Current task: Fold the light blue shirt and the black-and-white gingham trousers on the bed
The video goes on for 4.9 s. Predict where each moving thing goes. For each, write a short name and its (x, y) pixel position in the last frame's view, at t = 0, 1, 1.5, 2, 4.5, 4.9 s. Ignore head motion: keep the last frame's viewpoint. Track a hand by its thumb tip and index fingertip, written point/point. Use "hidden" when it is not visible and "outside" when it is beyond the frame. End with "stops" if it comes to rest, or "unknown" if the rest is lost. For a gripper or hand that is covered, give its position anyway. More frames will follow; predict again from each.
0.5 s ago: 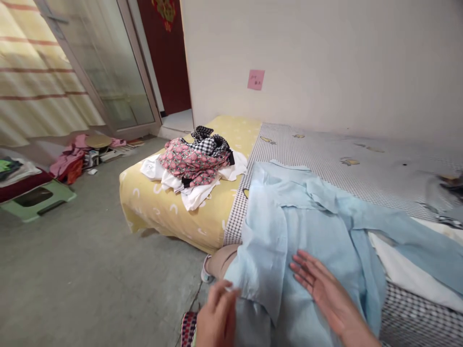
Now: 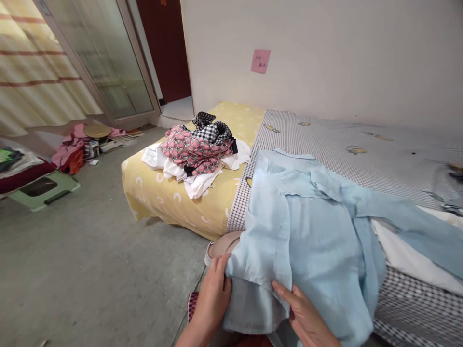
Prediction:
light blue shirt: (311, 231) hidden hidden (295, 211) (305, 210) (305, 206)

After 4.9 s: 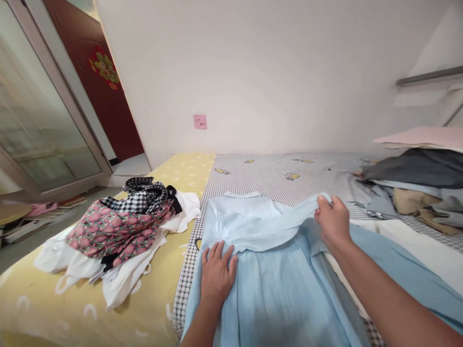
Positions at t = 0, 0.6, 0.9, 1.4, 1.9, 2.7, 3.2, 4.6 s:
light blue shirt: (264, 268) (258, 273) (258, 270) (253, 279) (245, 275) (247, 279) (242, 278) (248, 277)
left hand: (232, 257)/(233, 248) (238, 263)/(241, 254) (236, 263)/(240, 258) (233, 263)/(239, 259) (215, 260)/(219, 255) (206, 228)/(208, 231) (222, 248)/(227, 236) (227, 255)/(230, 243)
right hand: (310, 190)/(315, 200) (225, 200)/(224, 211) (241, 218)/(237, 212) (234, 241)/(232, 230) (242, 255)/(241, 240) (243, 258)/(240, 241) (242, 255)/(240, 244) (252, 255)/(242, 244)

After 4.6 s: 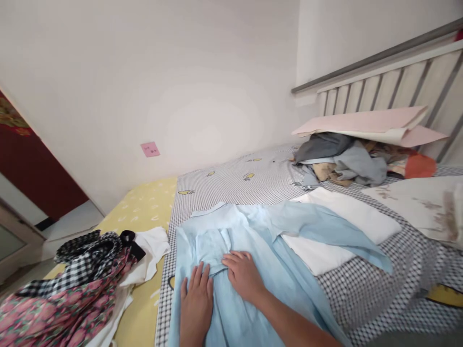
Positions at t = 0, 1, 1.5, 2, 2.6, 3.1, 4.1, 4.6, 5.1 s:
light blue shirt: (233, 294) (234, 287) (239, 281) (244, 275) (234, 252) (223, 300) (234, 317) (234, 311) (228, 288)
right hand: (231, 269)/(219, 263) (238, 276)/(226, 272) (359, 260)/(364, 261) (347, 212)/(356, 222) (138, 238)/(152, 230) (232, 292)/(225, 278) outside unknown

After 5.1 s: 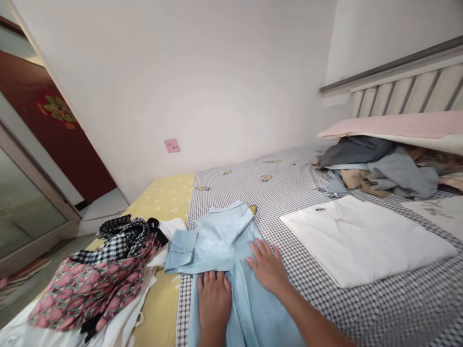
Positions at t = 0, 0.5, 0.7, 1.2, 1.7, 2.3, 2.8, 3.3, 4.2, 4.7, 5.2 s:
light blue shirt: (242, 284) (244, 289) (243, 291) (242, 295) (237, 282) (235, 262) (231, 257) (239, 255) (246, 250) (227, 263) (226, 276)
left hand: (221, 279)/(225, 274) (221, 278)/(224, 276) (222, 279)/(225, 275) (222, 278)/(225, 275) (217, 285)/(220, 279) (232, 227)/(231, 220) (211, 225)/(210, 223) (238, 219)/(236, 211) (234, 223)/(243, 217) (262, 278)/(268, 256) (258, 271)/(262, 257)
right hand: (246, 259)/(250, 244) (265, 259)/(267, 245) (267, 259)/(266, 246) (235, 255)/(232, 239) (241, 251)/(248, 238) (250, 242)/(252, 230) (254, 243)/(253, 231) (265, 238)/(260, 224) (267, 230)/(263, 220) (254, 232)/(249, 220) (260, 240)/(260, 229)

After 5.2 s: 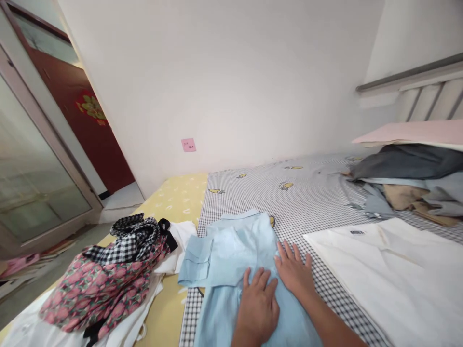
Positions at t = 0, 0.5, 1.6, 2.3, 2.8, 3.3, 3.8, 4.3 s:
light blue shirt: (237, 294) (240, 300) (242, 299) (251, 304) (251, 303) (253, 304) (255, 303) (259, 303)
left hand: (275, 296)/(282, 279) (279, 295)/(283, 281) (206, 264)/(202, 258) (235, 197)/(235, 196) (227, 236)/(226, 241) (235, 247)/(228, 242) (226, 251)/(233, 256) (248, 258)/(251, 240)
right hand: (277, 257)/(278, 243) (295, 282)/(293, 265) (295, 276)/(290, 263) stops

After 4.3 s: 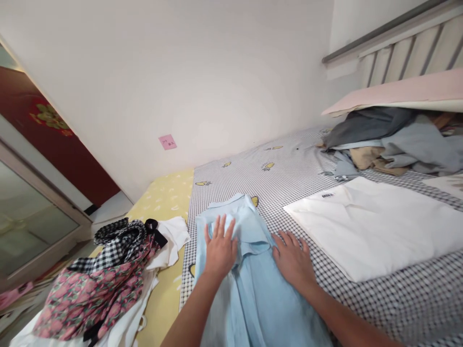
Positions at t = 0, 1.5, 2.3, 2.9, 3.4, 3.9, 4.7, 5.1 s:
light blue shirt: (250, 275) (259, 322) (259, 322) (263, 327) (263, 325) (262, 340) (269, 325) (268, 327)
left hand: (232, 239)/(234, 222) outside outside outside outside outside outside outside
right hand: (277, 246)/(273, 235) (338, 333)/(331, 309) outside outside outside unknown

